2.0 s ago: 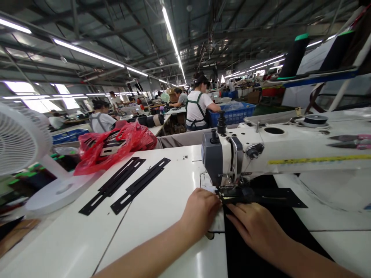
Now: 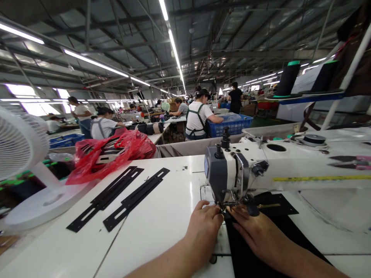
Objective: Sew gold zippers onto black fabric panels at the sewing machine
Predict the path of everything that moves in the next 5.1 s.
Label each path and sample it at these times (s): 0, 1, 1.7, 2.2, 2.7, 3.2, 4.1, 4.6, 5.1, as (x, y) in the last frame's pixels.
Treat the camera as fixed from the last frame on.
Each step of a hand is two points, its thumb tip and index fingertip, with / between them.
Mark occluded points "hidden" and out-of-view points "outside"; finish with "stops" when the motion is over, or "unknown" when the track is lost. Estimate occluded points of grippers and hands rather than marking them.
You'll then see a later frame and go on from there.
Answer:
black fabric panel with gold zipper: (272, 228) (239, 243) (268, 261) (265, 255) (268, 257) (262, 253) (263, 250) (265, 250) (258, 261)
left hand: (222, 219)/(223, 220) (225, 244)/(227, 238) (234, 230)/(240, 230) (235, 228)/(238, 230) (230, 271)/outside (221, 237)/(222, 242) (224, 237)/(225, 244) (219, 234)/(225, 236) (230, 237)/(234, 233)

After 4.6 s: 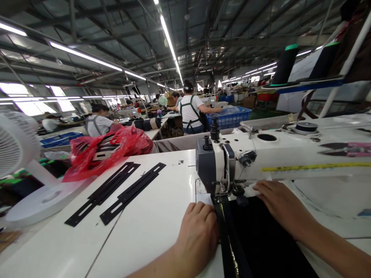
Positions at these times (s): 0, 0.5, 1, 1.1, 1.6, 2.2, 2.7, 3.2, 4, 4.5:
black fabric panel with gold zipper: (255, 238) (248, 248) (249, 248) (248, 246) (253, 251) (253, 247) (251, 240) (248, 230) (243, 211) (240, 205)
left hand: (211, 224)/(217, 225) (221, 227)/(225, 223) (221, 225)/(225, 222) (221, 222)/(225, 221) (216, 234)/(225, 212) (215, 235)/(225, 222) (226, 250)/(229, 240) (224, 236)/(226, 230) (219, 219)/(221, 217) (220, 217)/(220, 217)
right hand: (258, 193)/(250, 192) (234, 224)/(222, 207) (233, 222)/(221, 206) (232, 220)/(220, 206) (229, 240)/(226, 233) (234, 242)/(224, 230) (242, 256)/(227, 227) (238, 240)/(225, 216) (227, 207)/(216, 203) (226, 204)/(219, 202)

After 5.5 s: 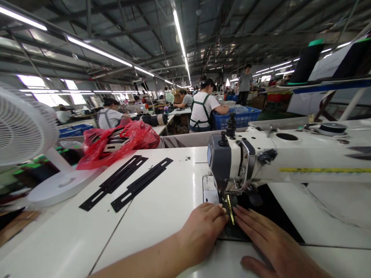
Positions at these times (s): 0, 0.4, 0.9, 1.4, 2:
black fabric panel with gold zipper: (252, 207) (254, 209) (253, 205) (252, 200) (252, 199)
left hand: (224, 224)/(232, 219) (226, 221)/(222, 209) (230, 224)/(230, 226) (227, 219)/(229, 215) (227, 213)/(226, 215)
right hand: (245, 241)/(234, 215) (240, 198)/(246, 213) (252, 230)/(231, 219) (247, 223)/(230, 211) (249, 215)/(231, 207)

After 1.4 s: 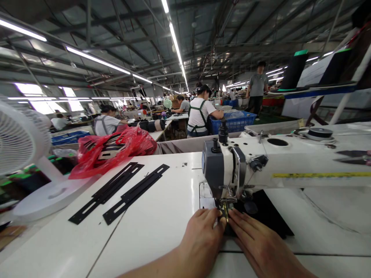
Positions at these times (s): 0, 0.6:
right hand: (244, 233)/(227, 220) (246, 224)/(228, 216)

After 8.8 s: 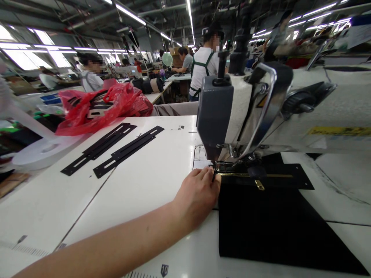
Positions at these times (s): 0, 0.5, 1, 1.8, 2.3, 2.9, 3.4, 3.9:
black fabric panel with gold zipper: (270, 207) (269, 205) (266, 200) (270, 197) (269, 196) (269, 194) (270, 193) (288, 218)
left hand: (215, 181)/(218, 176) (217, 180)/(218, 179) (209, 184)/(216, 179) (214, 180)/(216, 181) (214, 177)/(215, 178) (213, 173)/(214, 177) (214, 176)/(216, 178) (204, 192)/(213, 186)

